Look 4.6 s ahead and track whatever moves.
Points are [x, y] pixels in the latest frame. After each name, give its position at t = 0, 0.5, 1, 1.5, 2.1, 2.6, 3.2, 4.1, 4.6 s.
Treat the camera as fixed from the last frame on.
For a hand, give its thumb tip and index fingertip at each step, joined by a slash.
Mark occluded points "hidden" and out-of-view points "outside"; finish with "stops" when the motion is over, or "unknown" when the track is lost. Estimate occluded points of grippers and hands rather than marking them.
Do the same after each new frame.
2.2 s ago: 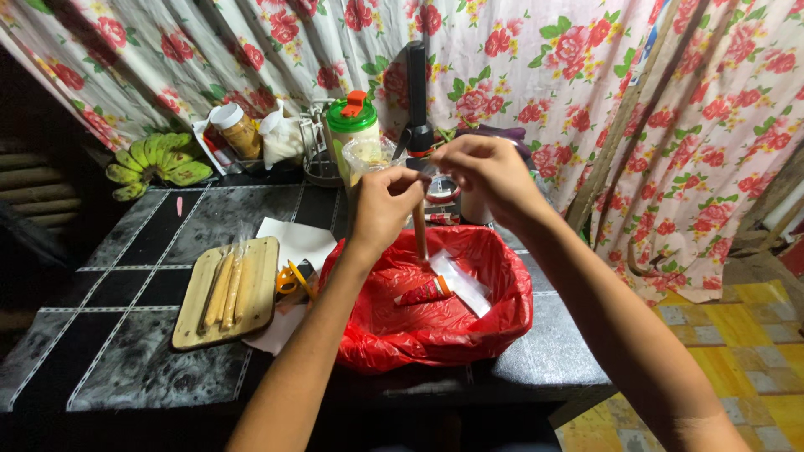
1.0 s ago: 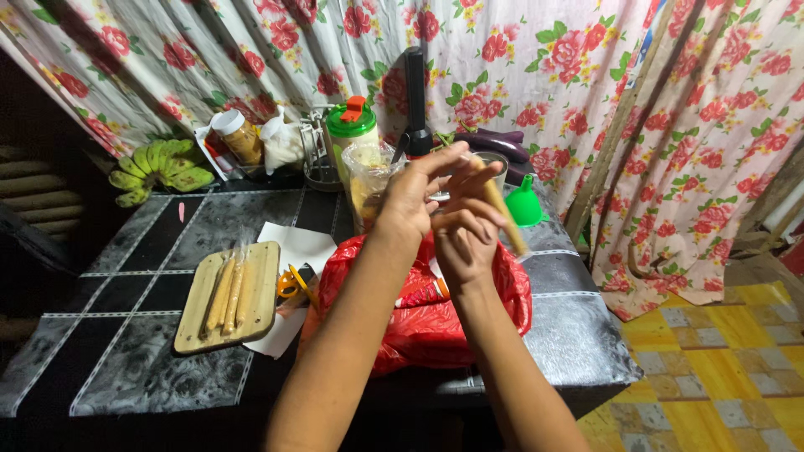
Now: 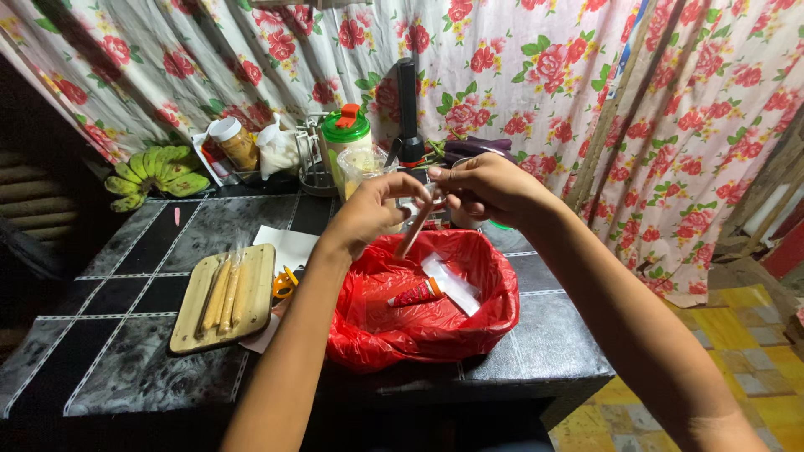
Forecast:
thin plastic tube filled with brown sugar: [415, 231] [433, 247] [448, 241] [438, 230] [456, 247] [437, 244] [429, 246] [436, 262] [429, 271]
left hand: [404, 222]/[427, 200] [434, 221]/[437, 220] [436, 192]/[440, 193] [443, 186]/[444, 192] [432, 208]/[436, 209] [421, 228]/[437, 216] [433, 208]/[442, 195] [440, 195]/[454, 173] [434, 177]/[438, 160]
right hand: [436, 170]/[443, 197] [442, 206]/[432, 199] [434, 213]/[428, 207] [429, 224]/[420, 232] [448, 200]/[453, 192] [449, 219]/[433, 198] [441, 218]/[447, 219] [436, 233]/[436, 217] [427, 244]/[424, 233]

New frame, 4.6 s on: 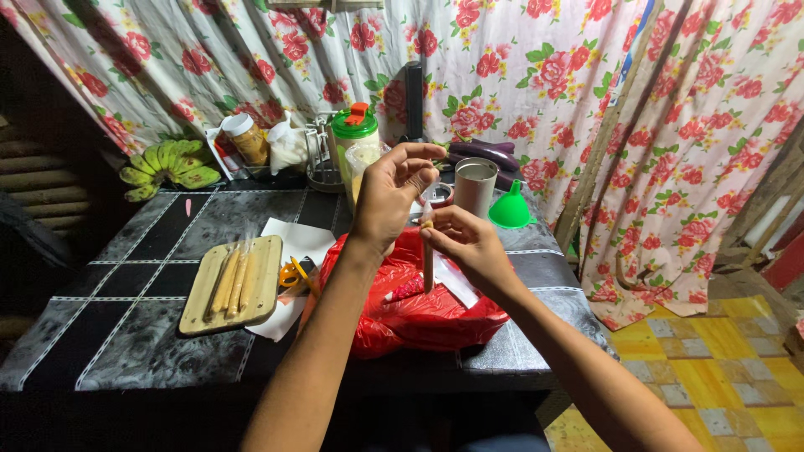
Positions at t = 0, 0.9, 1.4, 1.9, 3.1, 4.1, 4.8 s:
thin plastic tube filled with brown sugar: [428, 259] [425, 264] [351, 250] [266, 278] [262, 271] stops
left hand: [435, 170]/[439, 154] [429, 167]/[431, 153] [297, 142]/[302, 129] [186, 246]/[196, 240] [362, 448]/[369, 439] outside/[380, 451] outside
right hand: [427, 234]/[424, 224] [423, 231]/[412, 228] [337, 214]/[336, 213] [252, 246]/[262, 255] [380, 442]/[368, 420] outside/[401, 445] [329, 359]/[290, 344]

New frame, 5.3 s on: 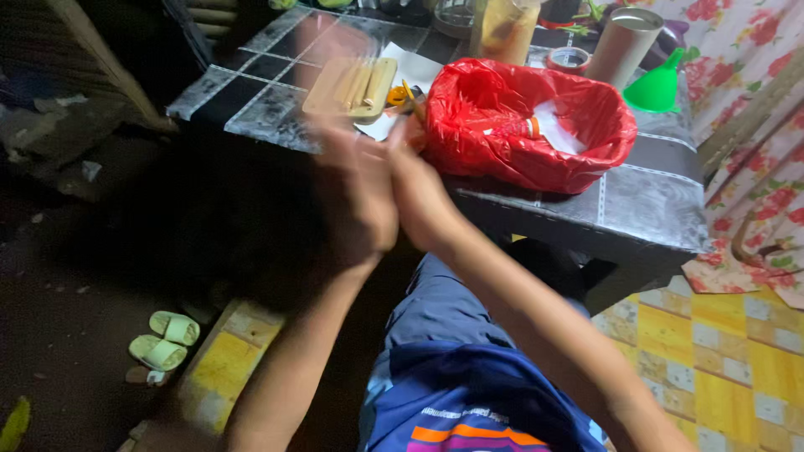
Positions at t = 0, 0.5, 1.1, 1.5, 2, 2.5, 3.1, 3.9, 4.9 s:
empty clear plastic sleeve: hidden hidden [544, 143] [551, 139] [552, 74] [515, 82] [503, 88] [478, 85] [554, 128]
left hand: [383, 149]/[349, 88] [435, 89]/[434, 68] [497, 95]/[507, 65] [488, 103]/[520, 61] [549, 88]/[552, 77] [488, 48]/[487, 54] [449, 34]/[454, 43] [477, 56]/[479, 64] [497, 48]/[487, 23]
right hand: [397, 131]/[361, 137] [547, 34]/[540, 27] [549, 156]/[566, 143] [567, 122]/[565, 114] [584, 36]/[577, 26] [561, 103]/[541, 103] [548, 109]/[537, 115] [503, 47]/[498, 60] [579, 92]/[577, 86]

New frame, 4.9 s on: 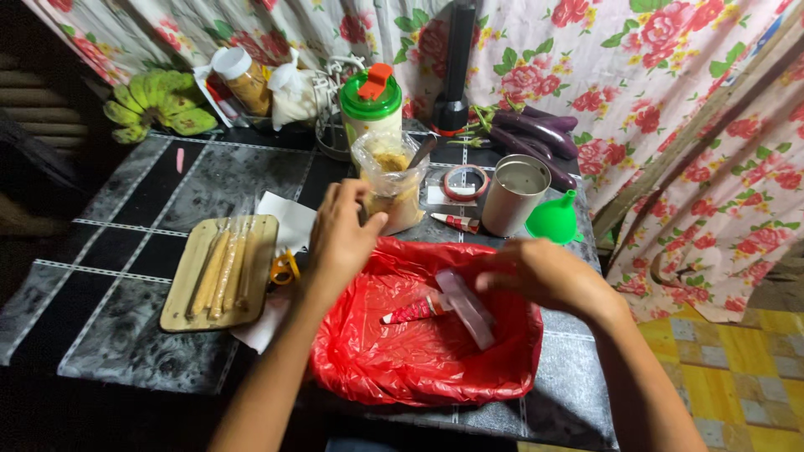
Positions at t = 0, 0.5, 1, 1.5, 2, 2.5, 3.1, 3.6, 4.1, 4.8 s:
metal spoon: [420, 154] [405, 148] [393, 153] [397, 149] [392, 144] [402, 164] stops
left hand: [384, 220]/[367, 191] [395, 218]/[364, 164] [393, 206]/[371, 169] [400, 215]/[369, 169] [403, 217]/[367, 166] [371, 166]/[352, 157] [356, 163]/[367, 163] [359, 143]/[364, 159] [380, 156]/[374, 174] [355, 137]/[368, 150]
right hand: [484, 282]/[481, 264] [398, 147]/[406, 147] [414, 161]/[404, 152] [408, 159]/[409, 152] [393, 140]/[398, 138] [420, 147]/[436, 142] [428, 158]/[431, 169] [426, 171]/[428, 181] [430, 132]/[423, 143] [405, 140]/[415, 146]

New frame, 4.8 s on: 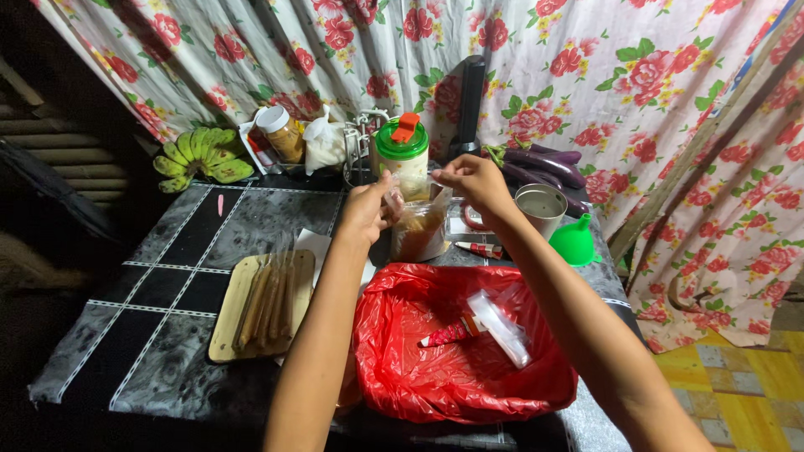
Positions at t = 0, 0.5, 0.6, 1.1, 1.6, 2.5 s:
left hand: [386, 174]/[397, 186] [400, 194]/[393, 184] [404, 196]/[393, 182] [388, 194]/[383, 210] [469, 292]/[451, 256] [437, 304]/[419, 268]
right hand: [434, 175]/[442, 180] [444, 182]/[443, 186] [447, 178]/[447, 184] [454, 171]/[460, 188] [487, 283]/[457, 277] [471, 303]/[457, 283]

